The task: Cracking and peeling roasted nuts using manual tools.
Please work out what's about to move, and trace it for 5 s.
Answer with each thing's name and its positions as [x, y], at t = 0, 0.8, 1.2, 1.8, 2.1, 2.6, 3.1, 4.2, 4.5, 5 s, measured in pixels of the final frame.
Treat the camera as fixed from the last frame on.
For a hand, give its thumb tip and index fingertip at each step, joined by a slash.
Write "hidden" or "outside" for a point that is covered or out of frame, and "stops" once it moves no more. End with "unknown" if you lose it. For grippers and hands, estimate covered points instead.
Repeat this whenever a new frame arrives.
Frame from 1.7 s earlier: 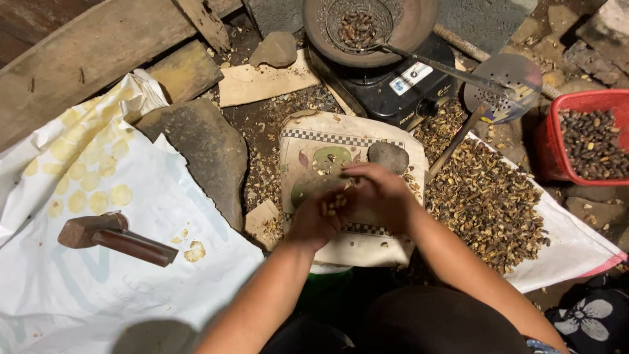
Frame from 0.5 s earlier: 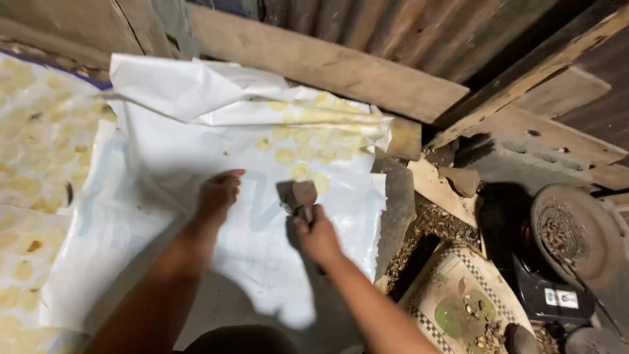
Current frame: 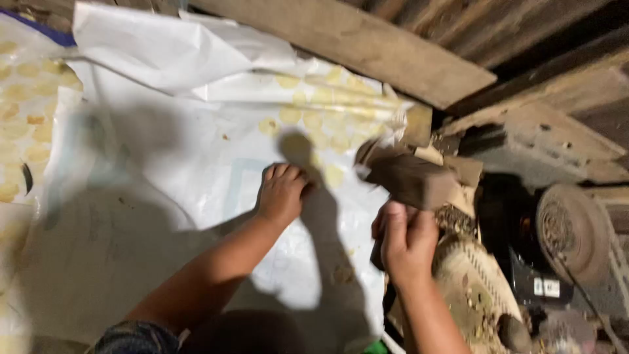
metal hammer with brown handle: [401, 192] [337, 197] [328, 200] [315, 192] [329, 181] [381, 150] [315, 164] [297, 193] [304, 164] [297, 176]
left hand: [306, 188]/[306, 182] [293, 190]/[292, 187] [286, 182]/[284, 177] [269, 185]/[266, 171] [259, 181]/[263, 172] [282, 176]/[277, 167] [253, 179]/[250, 173] [253, 185]/[244, 169] [245, 185]/[241, 171] [252, 164]/[255, 160]
right hand: [383, 203]/[380, 212] [332, 200]/[340, 203] [323, 210]/[332, 207] [316, 192]/[335, 179] [317, 188]/[335, 183] [353, 165]/[352, 157] [303, 177]/[323, 166] [298, 190]/[318, 175] [295, 173]/[314, 165] [298, 181]/[313, 169]

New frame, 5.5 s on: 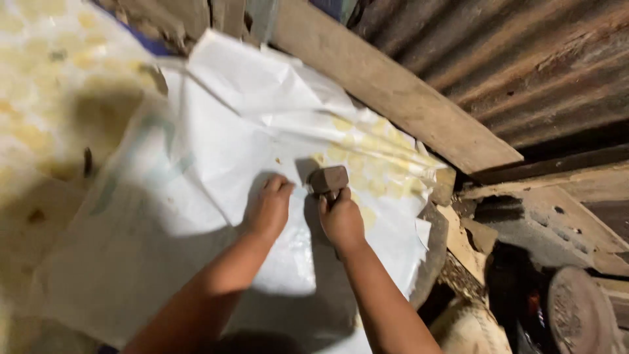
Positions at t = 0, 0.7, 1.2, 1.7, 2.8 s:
metal hammer with brown handle: [331, 191] [329, 190] [343, 194] [320, 214] [317, 212]
left hand: [288, 193]/[295, 185] [291, 203]/[288, 186] [293, 211]/[299, 195] [277, 220]/[278, 212] [268, 211]/[277, 192]
right hand: [324, 197]/[340, 191] [325, 191]/[341, 187] [334, 196]/[346, 198] [312, 223]/[331, 216] [310, 223]/[327, 217]

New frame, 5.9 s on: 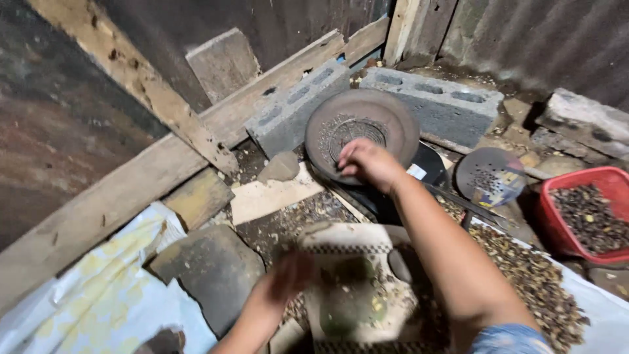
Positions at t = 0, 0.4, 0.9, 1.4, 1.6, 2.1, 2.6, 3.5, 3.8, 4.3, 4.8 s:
round grey stone: [401, 264] [401, 264] [411, 268] [382, 305] [394, 287] [371, 289] [378, 280] [376, 273] [370, 281] [362, 295] [369, 265]
left hand: [290, 281]/[301, 264] [331, 283]/[339, 286] [366, 308]/[368, 297] [361, 306]/[361, 294] [360, 304]/[357, 293] [363, 307]/[359, 293] [350, 297]/[350, 289] [354, 301]/[346, 287] [351, 295]/[349, 279] [343, 294]/[339, 281] [344, 298]/[337, 282]
right hand: [348, 153]/[344, 157] [391, 318]/[382, 303] [407, 281]/[409, 256] [384, 320]/[380, 293] [389, 298]/[394, 276] [375, 309]/[371, 281] [377, 297]/[379, 267] [372, 288]/[375, 264] [371, 294]/[373, 267] [363, 317]/[353, 292] [364, 281]/[364, 256]

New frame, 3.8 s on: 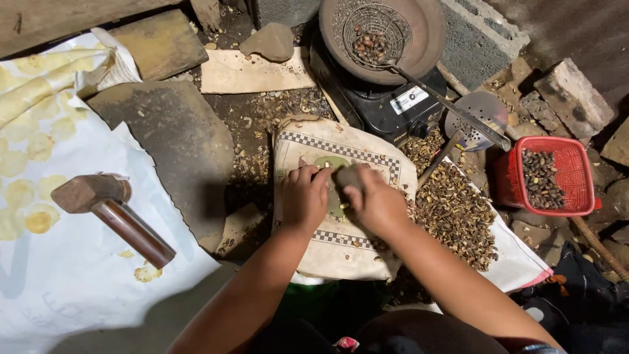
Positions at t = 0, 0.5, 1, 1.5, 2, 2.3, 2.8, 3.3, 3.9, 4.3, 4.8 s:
round grey stone: [348, 179] [337, 190] [352, 164] [345, 158] [336, 194] [346, 178] [351, 178] [359, 185] [339, 181] [344, 176] [328, 181]
left hand: [328, 186]/[331, 170] [319, 184]/[320, 170] [319, 188]/[317, 170] [317, 186]/[316, 171] [316, 191]/[314, 174] [317, 192]/[314, 174] [316, 188]/[313, 175] [336, 193]/[334, 186] [330, 194]/[327, 184] [321, 189]/[321, 181] [317, 199]/[312, 185]
right hand: [350, 187]/[359, 164] [336, 206]/[333, 182] [347, 174]/[353, 152] [343, 167]/[353, 150] [339, 207]/[333, 185] [347, 189]/[354, 174] [348, 187]/[358, 173] [359, 196]/[366, 172] [342, 192]/[346, 166] [345, 190]/[350, 166] [333, 196]/[334, 171]

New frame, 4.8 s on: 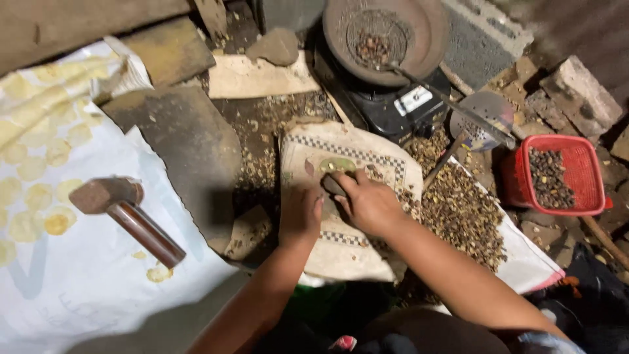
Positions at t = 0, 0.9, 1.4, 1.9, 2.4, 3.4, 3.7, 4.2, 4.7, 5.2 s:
round grey stone: [333, 183] [325, 168] [354, 171] [388, 175] stops
left hand: [323, 201]/[318, 187] [314, 200]/[297, 174] [314, 201]/[303, 176] [321, 231]/[320, 205] [328, 214]/[333, 209] [326, 221]/[329, 216] [332, 223]/[329, 221] [326, 217]/[328, 214] [309, 203]/[317, 201] [310, 189]/[314, 185]
right hand: [339, 197]/[339, 173] [324, 184]/[330, 161] [357, 188]/[356, 164] [350, 206]/[355, 201] [352, 224]/[357, 217] [371, 200]/[377, 209] [365, 215]/[366, 214] [345, 197]/[346, 197] [337, 172]/[337, 171] [330, 162]/[330, 159]

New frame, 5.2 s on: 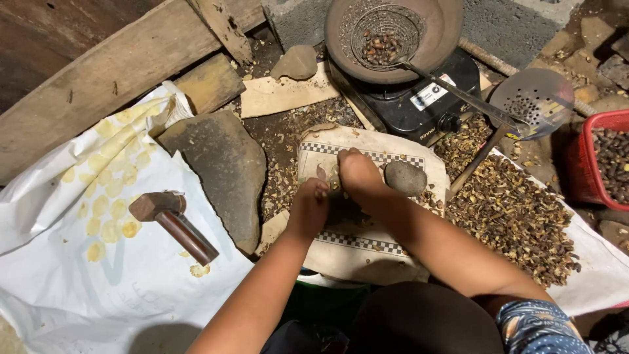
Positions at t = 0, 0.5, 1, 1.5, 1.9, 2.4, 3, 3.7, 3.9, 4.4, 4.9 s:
metal hammer with brown handle: [171, 220] [171, 220] [171, 220] [171, 220] [171, 220] [171, 220] [187, 192] [152, 154] [117, 131] [141, 150] [108, 147]
handful of roasted nuts: [338, 198] [334, 203] [331, 209] [343, 222] [330, 219] [75, 199] [76, 210] [77, 219] stops
left hand: [323, 195]/[325, 190] [348, 197]/[348, 190] [340, 203]/[342, 206] [339, 202]/[347, 208] [333, 198]/[342, 195] [103, 169]/[122, 164] [123, 197]/[124, 193] [137, 189]/[141, 182] [153, 174]/[150, 161] [105, 211]/[99, 205] [133, 190]/[134, 188]
right hand: [344, 167]/[344, 164] [365, 188]/[367, 189] [371, 211]/[373, 208] [380, 186]/[377, 184] [357, 198]/[346, 193] [190, 225]/[197, 210] [181, 200]/[200, 183] [151, 164]/[168, 147] [116, 147]/[135, 143] [138, 165]/[158, 158] [108, 162]/[130, 154]

